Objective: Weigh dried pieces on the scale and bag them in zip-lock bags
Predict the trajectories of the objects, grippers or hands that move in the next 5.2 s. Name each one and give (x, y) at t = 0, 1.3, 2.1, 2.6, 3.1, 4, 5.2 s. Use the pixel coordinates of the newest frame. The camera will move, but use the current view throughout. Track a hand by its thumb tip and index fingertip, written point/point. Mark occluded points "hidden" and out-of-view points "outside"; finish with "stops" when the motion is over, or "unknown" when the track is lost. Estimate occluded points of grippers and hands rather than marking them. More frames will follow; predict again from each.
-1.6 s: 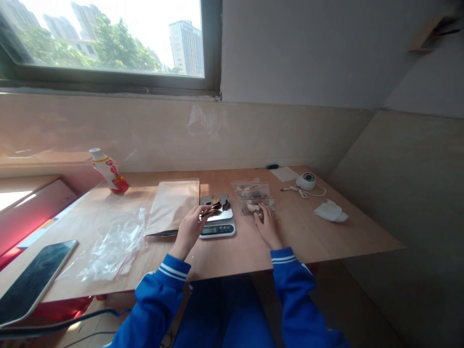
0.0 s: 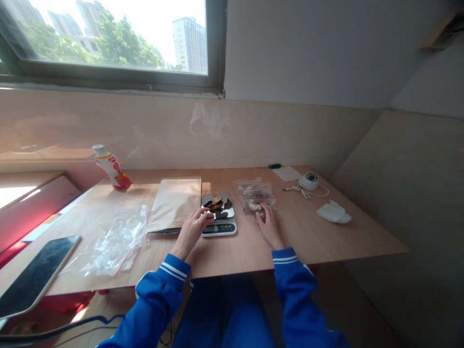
left hand: (211, 219)/(214, 218) (151, 222)/(153, 221) (145, 221)/(144, 219) (154, 227)/(155, 224) (150, 232)/(151, 230) (150, 237)/(152, 231) (205, 227)/(209, 215)
right hand: (258, 213)/(259, 203) (258, 213)/(262, 201) (165, 252)/(160, 235) (165, 225)/(161, 225) unknown

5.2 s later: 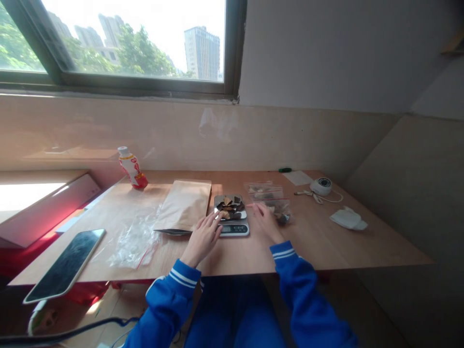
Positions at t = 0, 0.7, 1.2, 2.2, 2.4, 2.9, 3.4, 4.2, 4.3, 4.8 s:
left hand: (220, 226)/(224, 215) (155, 244)/(154, 239) (157, 245)/(154, 240) (173, 220)/(176, 217) (176, 214)/(178, 209) (176, 212)/(178, 210) (177, 218)/(179, 216) (169, 224)/(172, 220) (178, 230)/(178, 222) (233, 230)/(231, 220)
right hand: (254, 205)/(247, 207) (271, 223)/(263, 228) (269, 224)/(262, 229) (247, 232)/(237, 237) (178, 248)/(172, 230) unknown

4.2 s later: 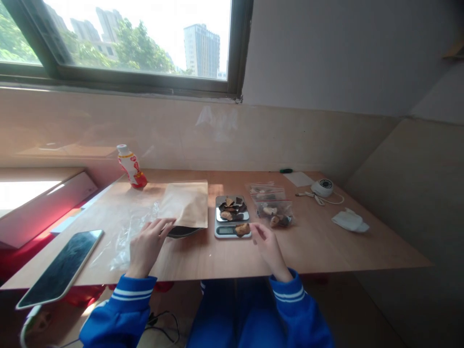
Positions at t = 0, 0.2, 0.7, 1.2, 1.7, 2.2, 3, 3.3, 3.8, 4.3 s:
dried peel piece, tan and dark brown: (243, 229) (252, 228) (238, 228) (244, 205) (268, 238) stops
left hand: (171, 226)/(174, 221) (180, 232)/(180, 224) (237, 233)/(235, 222) (220, 209)/(216, 204) (224, 198)/(220, 196) (213, 193)/(213, 195) (191, 229)/(192, 215) (185, 224)/(187, 213) (186, 225)/(187, 214) (157, 240)/(154, 243)
right hand: (250, 225)/(245, 230) (261, 224)/(257, 229) (243, 224)/(240, 230) (246, 208)/(242, 206) (274, 238)/(268, 236) (284, 234)/(278, 232) (282, 235)/(276, 234) stops

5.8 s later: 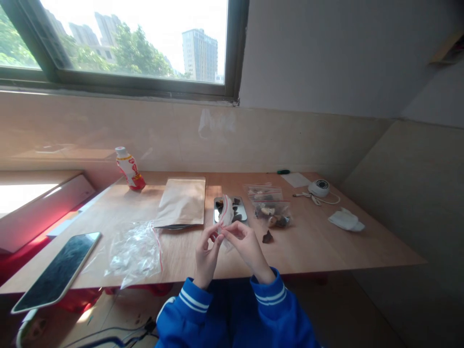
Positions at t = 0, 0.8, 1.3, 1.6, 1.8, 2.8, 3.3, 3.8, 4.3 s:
small clear zip-lock bag: (225, 220) (216, 223) (217, 224) (217, 225) (216, 224) (215, 228) (215, 230) stops
left hand: (221, 235)/(220, 224) (211, 234)/(211, 234) (210, 231)/(210, 231) (211, 231)/(210, 230) (208, 232)/(207, 232) stops
right hand: (221, 230)/(223, 233) (245, 215)/(240, 213) (246, 208)/(244, 206) (239, 204)/(232, 199) (230, 212)/(224, 206) (226, 223)/(223, 215) (227, 218)/(222, 214) (240, 205)/(238, 201) (239, 205)/(233, 199)

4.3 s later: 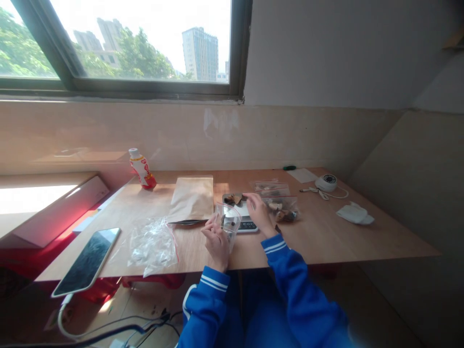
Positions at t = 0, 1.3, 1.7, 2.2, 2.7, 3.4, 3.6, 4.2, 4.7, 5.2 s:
small clear zip-lock bag: (228, 225) (227, 225) (228, 226) (227, 225) (228, 226) (226, 226) (227, 226) (237, 221) (248, 237) (245, 231)
heap of dried brown pieces: (233, 201) (229, 202) (229, 202) (230, 200) (229, 201) (225, 219) (225, 224) (236, 226) (248, 242) (244, 235)
left hand: (215, 225)/(214, 227) (214, 225)/(214, 227) (213, 226)/(213, 228) (213, 225)/(213, 228) (212, 228)/(213, 229) (211, 227)/(211, 228) (211, 227)/(211, 229) (224, 232)/(224, 229) (228, 224)/(232, 225) (225, 220)/(225, 218)
right hand: (247, 200)/(241, 195) (244, 200)/(236, 197) (249, 207)/(245, 203) (243, 202)/(239, 204) (228, 207)/(223, 196) (226, 212)/(221, 198) (235, 208)/(231, 199) (244, 226)/(247, 207) (269, 223)/(260, 220) (265, 218)/(258, 218)

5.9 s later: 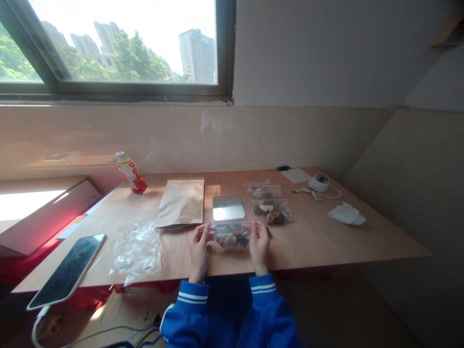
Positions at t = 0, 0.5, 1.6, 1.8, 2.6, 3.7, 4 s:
right hand: (254, 224)/(251, 223) (253, 224)/(250, 224) (250, 224)/(247, 224) (251, 224)/(249, 224) (243, 226)/(240, 227) (240, 226)/(237, 224) (238, 226)/(236, 223)

